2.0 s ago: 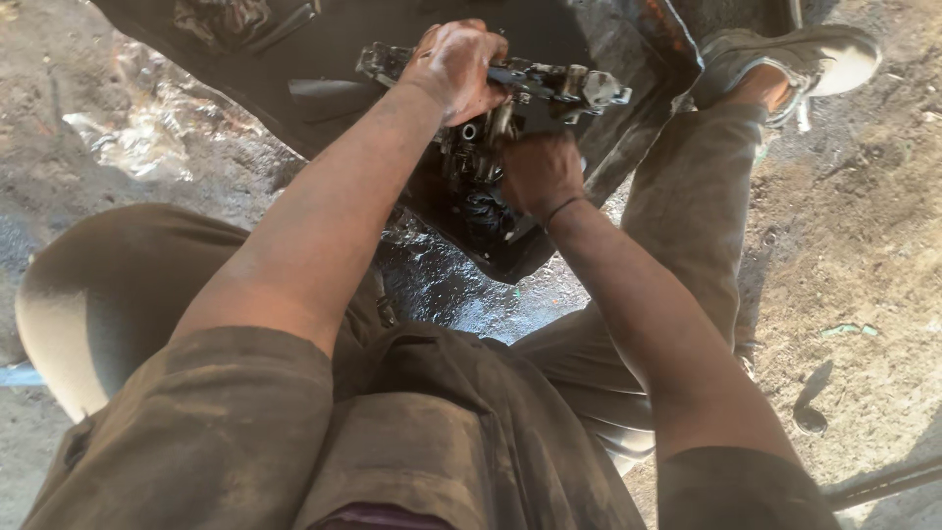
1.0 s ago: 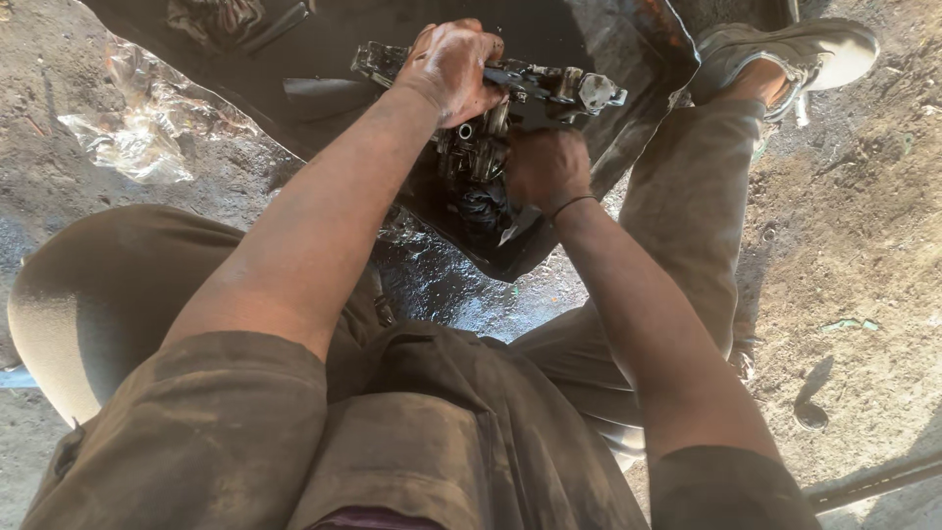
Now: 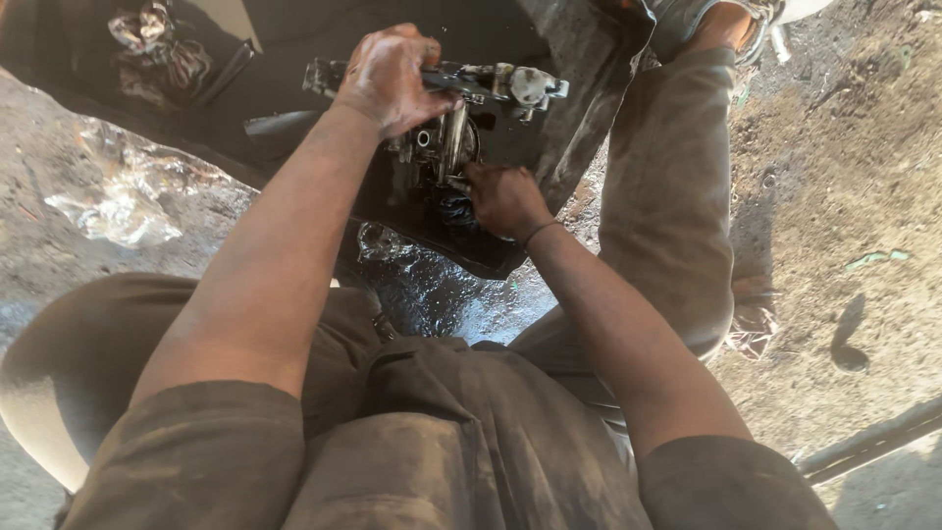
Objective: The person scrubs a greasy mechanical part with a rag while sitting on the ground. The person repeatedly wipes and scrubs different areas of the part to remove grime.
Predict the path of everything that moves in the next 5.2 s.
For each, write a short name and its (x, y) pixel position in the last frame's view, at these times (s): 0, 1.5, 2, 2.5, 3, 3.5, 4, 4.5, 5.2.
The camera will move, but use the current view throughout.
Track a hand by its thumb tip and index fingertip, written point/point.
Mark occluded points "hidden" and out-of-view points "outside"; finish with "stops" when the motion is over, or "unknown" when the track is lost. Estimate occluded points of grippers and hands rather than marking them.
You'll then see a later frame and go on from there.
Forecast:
greasy metal engine housing: (449, 115) (418, 96) (424, 94) (423, 91) (373, 81) (377, 82) (374, 79) stops
small pale-backed scrubbing brush: (459, 181) (485, 120) (496, 149) (477, 105) (485, 183) (485, 127) (434, 132) (497, 183) (503, 179)
left hand: (451, 102)/(428, 65) (415, 80)/(382, 93) (417, 74)/(386, 84) (420, 75)/(386, 86) (356, 60)/(343, 48) (353, 77)/(350, 63) (357, 72)/(347, 62) (346, 41)/(349, 70) (360, 128)/(346, 104)
right hand: (472, 183)/(474, 180) (470, 128)/(484, 139) (474, 167)/(490, 166) (466, 114)/(479, 119) (496, 206)/(507, 180) (459, 148)/(479, 141) (454, 168)/(448, 147) (505, 216)/(509, 193) (494, 203)/(513, 178)

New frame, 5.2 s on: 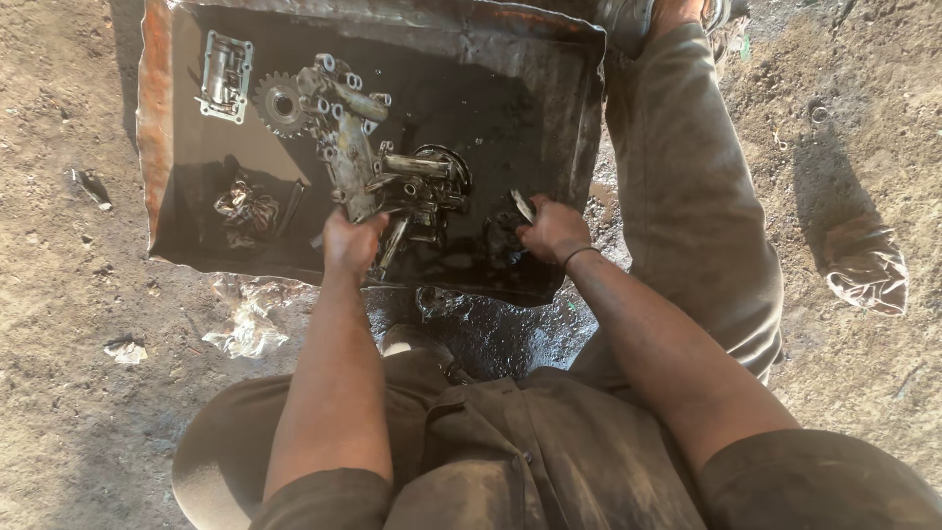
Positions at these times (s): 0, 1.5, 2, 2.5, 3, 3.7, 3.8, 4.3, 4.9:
greasy metal engine housing: (380, 169) (404, 187) (405, 191) (458, 192) (473, 192) (480, 189) (481, 190) (486, 194) (486, 198)
small pale-backed scrubbing brush: (521, 206) (514, 222) (510, 223) (513, 228) (490, 227) hidden hidden hidden hidden
left hand: (384, 213)/(369, 198) (408, 223)/(375, 214) (405, 215)/(374, 197) (432, 218)/(432, 187) (446, 228)/(458, 184) (467, 236)/(457, 187) (469, 234)/(456, 187) (470, 241)/(467, 193) (456, 245)/(477, 199)
right hand: (519, 231)/(532, 200) (522, 238)/(529, 212) (521, 243)/(524, 215) (520, 250)/(521, 214) (499, 251)/(494, 221) (478, 231)/(479, 226) (479, 233)/(476, 224) (521, 214)/(522, 208) (523, 217)/(532, 230)

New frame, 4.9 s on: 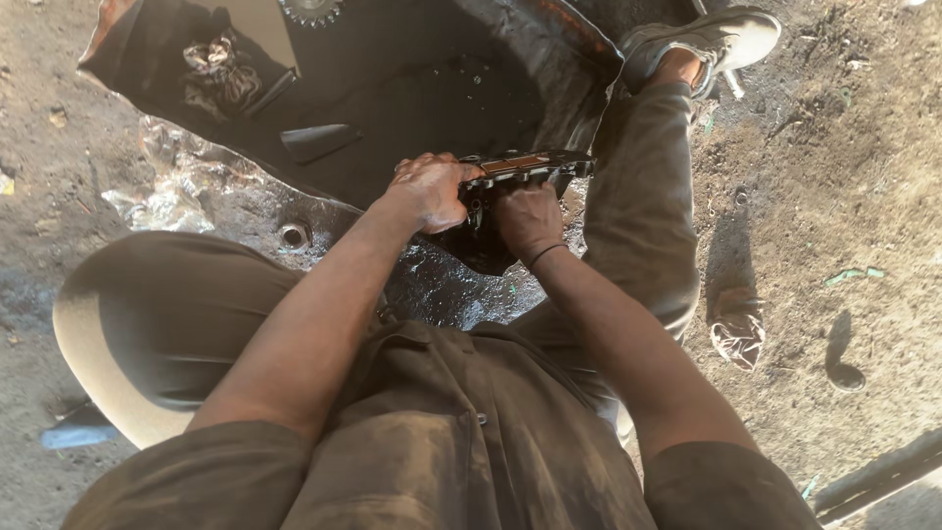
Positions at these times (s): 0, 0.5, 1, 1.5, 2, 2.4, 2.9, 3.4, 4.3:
right hand: (510, 209)/(513, 224) (507, 210)/(514, 203) (506, 201)/(508, 207) (548, 207)/(558, 202) (508, 205)/(512, 208) (507, 205)/(515, 218) (523, 197)/(531, 227) (508, 205)/(509, 204) (510, 206)/(516, 212)

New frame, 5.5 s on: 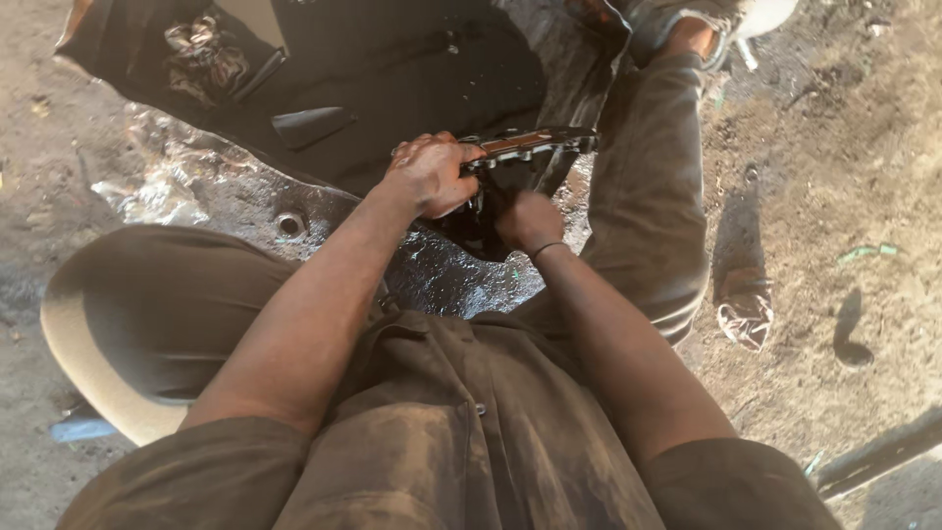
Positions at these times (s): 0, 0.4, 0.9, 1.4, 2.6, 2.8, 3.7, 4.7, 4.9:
left hand: (469, 183)/(480, 155) (481, 160)/(469, 146) stops
right hand: (498, 208)/(509, 208) (480, 198)/(478, 196) (485, 191)/(488, 199) (480, 201)/(484, 200) (483, 198)/(486, 200) (481, 198)/(485, 204) (477, 199)/(487, 209) (484, 202)/(489, 218) (482, 196)/(485, 197)

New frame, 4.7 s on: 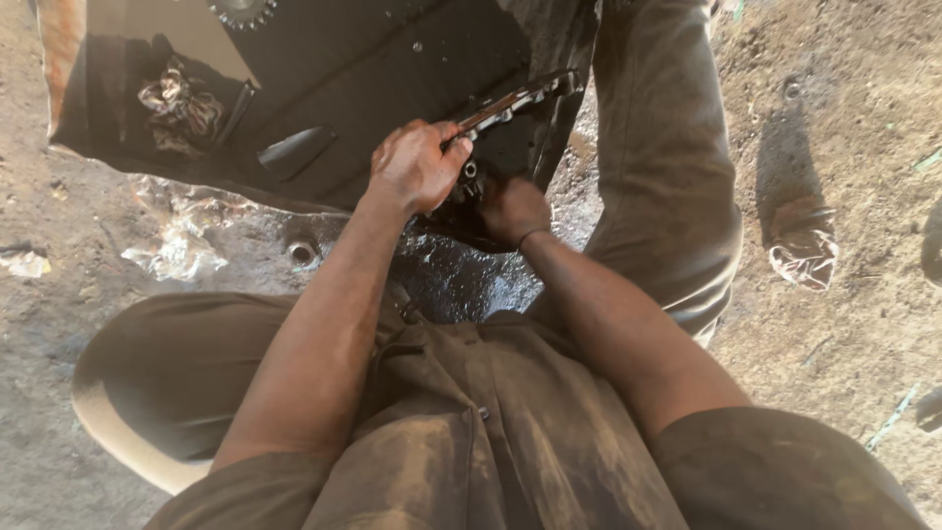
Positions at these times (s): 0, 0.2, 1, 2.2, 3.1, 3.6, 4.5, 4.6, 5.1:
greasy metal engine housing: (477, 143) (475, 142) (477, 142) (474, 141) (469, 139) (444, 137) (427, 134) (428, 133) (435, 131)
left hand: (466, 144)/(453, 129) (466, 143)/(456, 129) (466, 144)/(455, 131) (464, 141)/(453, 128) (460, 140)/(450, 128) (429, 118)/(417, 115) (407, 114)/(406, 118) (410, 112)/(405, 112) (422, 115)/(415, 116)
right hand: (484, 184)/(495, 199) (479, 178)/(485, 178) (479, 183)/(488, 183) (492, 191)/(497, 184) (485, 179)/(491, 179) (471, 201)/(481, 190) (458, 196)/(465, 192) (465, 200)/(469, 193) (445, 189)/(468, 193)

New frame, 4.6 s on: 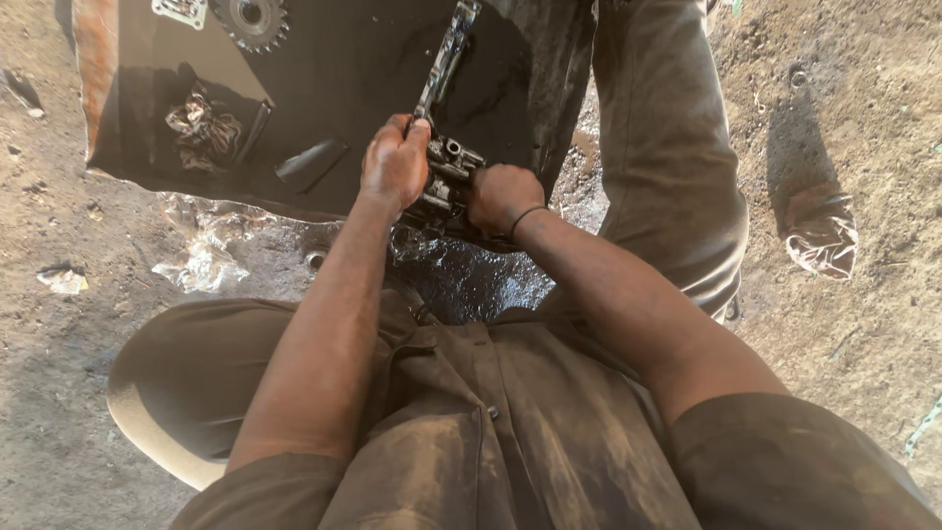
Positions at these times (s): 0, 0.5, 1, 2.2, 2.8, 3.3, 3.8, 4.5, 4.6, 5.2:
right hand: (476, 205)/(481, 198) (456, 194)/(479, 198) (473, 203)/(476, 203) (463, 194)/(471, 224) (461, 185)/(470, 210) (465, 198)/(476, 216) (460, 203)/(464, 210) stops

